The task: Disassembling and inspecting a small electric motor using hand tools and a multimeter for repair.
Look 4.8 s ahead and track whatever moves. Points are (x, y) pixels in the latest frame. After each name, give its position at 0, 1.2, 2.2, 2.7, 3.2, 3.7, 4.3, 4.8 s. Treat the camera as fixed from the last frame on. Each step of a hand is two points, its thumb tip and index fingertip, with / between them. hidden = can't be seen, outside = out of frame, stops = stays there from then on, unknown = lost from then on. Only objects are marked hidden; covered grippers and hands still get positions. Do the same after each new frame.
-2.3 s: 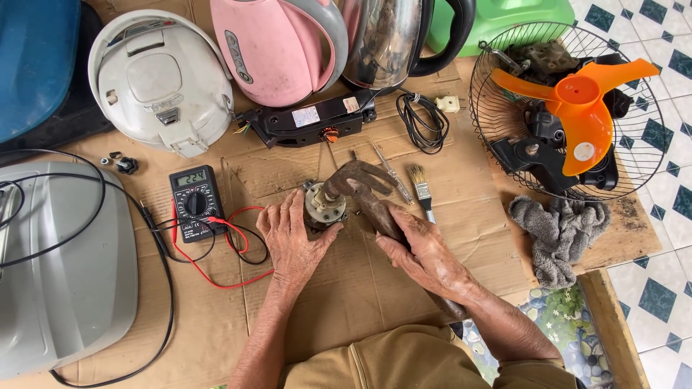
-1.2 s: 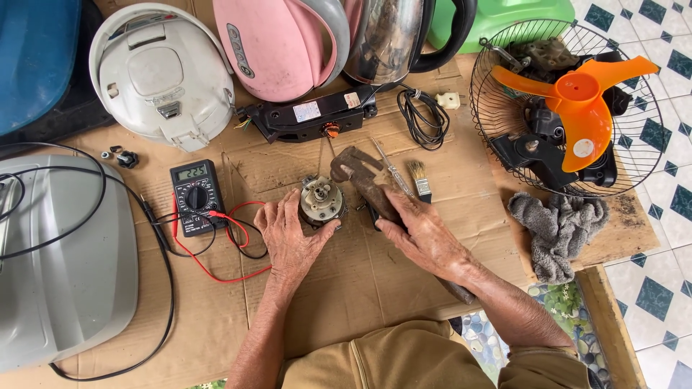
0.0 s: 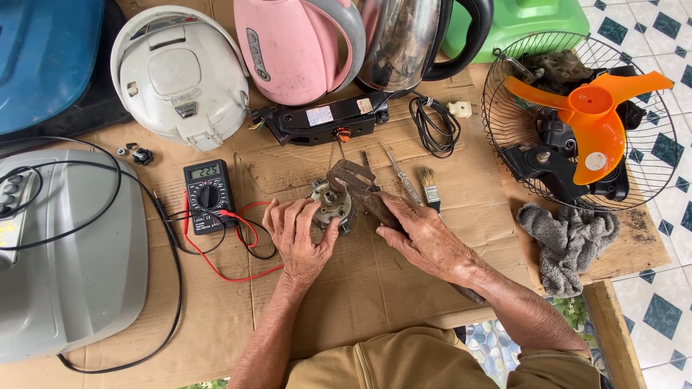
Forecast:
rusty claw hammer: (398, 221) (400, 211) (379, 208) (382, 213) (404, 212) (413, 217) (410, 238) (400, 240)
left hand: (341, 217)/(322, 201) (334, 206)/(319, 204) (333, 209)/(321, 203) (333, 209)/(322, 201) (333, 208)/(323, 202) (333, 209)/(323, 201) (329, 209)/(322, 200) (314, 215)/(322, 198)
right hand: (383, 228)/(374, 195) (390, 218)/(382, 185) (370, 219)/(358, 187) (371, 221)/(360, 192) (390, 218)/(379, 188) (399, 224)/(394, 193) (398, 247)/(386, 216) (389, 249)/(376, 220)

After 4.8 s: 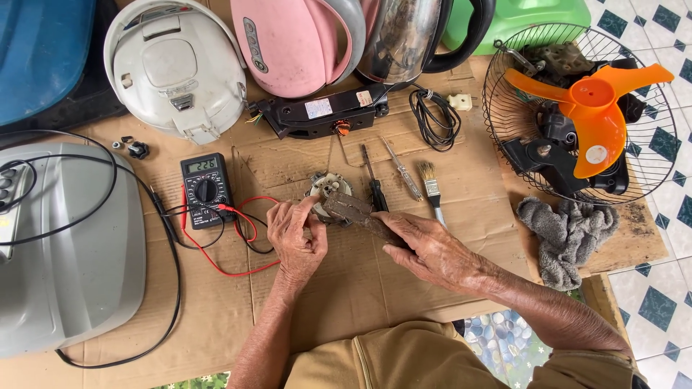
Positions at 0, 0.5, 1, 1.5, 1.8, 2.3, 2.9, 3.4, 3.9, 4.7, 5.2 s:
rusty claw hammer: (398, 237) (390, 234) (381, 209) (374, 202) (388, 202) (407, 210) (413, 216) (461, 224) (511, 223) stops
small round electric motor: (330, 197) (328, 199) (328, 207) (327, 204) (329, 202) (332, 201) (335, 200) (335, 199) (337, 201) (333, 207) (312, 244)
left hand: (310, 211)/(319, 194) (288, 217)/(282, 198) (335, 204)/(310, 198) (336, 205)/(308, 192) (332, 206)/(316, 194) (335, 204)/(320, 195) (335, 204)/(322, 195) (344, 209)/(312, 185) (364, 223)/(316, 187) (351, 236)/(309, 190) (338, 275)/(283, 233)
right hand: (386, 246)/(373, 216) (378, 245)/(364, 215) (373, 220)/(357, 187) (370, 215)/(355, 181) (379, 210)/(365, 182) (392, 214)/(384, 184) (401, 226)/(395, 191) (447, 225)/(455, 194) (486, 216)/(504, 192) (440, 205)/(443, 191) (408, 186)/(419, 188)

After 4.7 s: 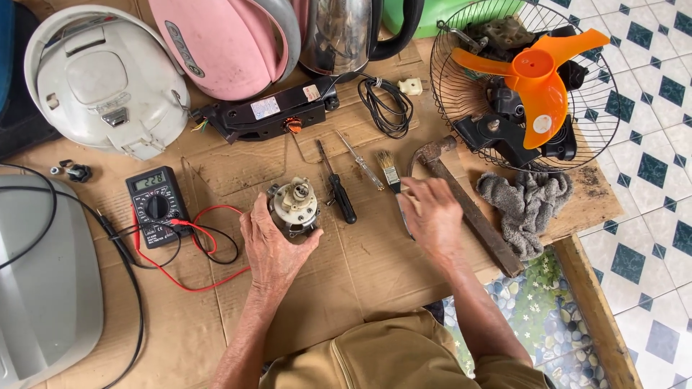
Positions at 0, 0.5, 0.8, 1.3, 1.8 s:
small round electric motor: (294, 207) (276, 247) stops
clear tester screwdriver: (361, 162) (361, 162) (357, 158) (351, 203) (352, 204)
left hand: (317, 234)/(265, 193) (306, 275)/(243, 240) (305, 293)/(219, 260) (366, 239)/(366, 218) (361, 233)/(361, 219)
right hand: (401, 193)/(403, 180) (370, 178)/(380, 179) (367, 183)/(369, 178) (365, 248)/(358, 242) (485, 188)/(504, 173)

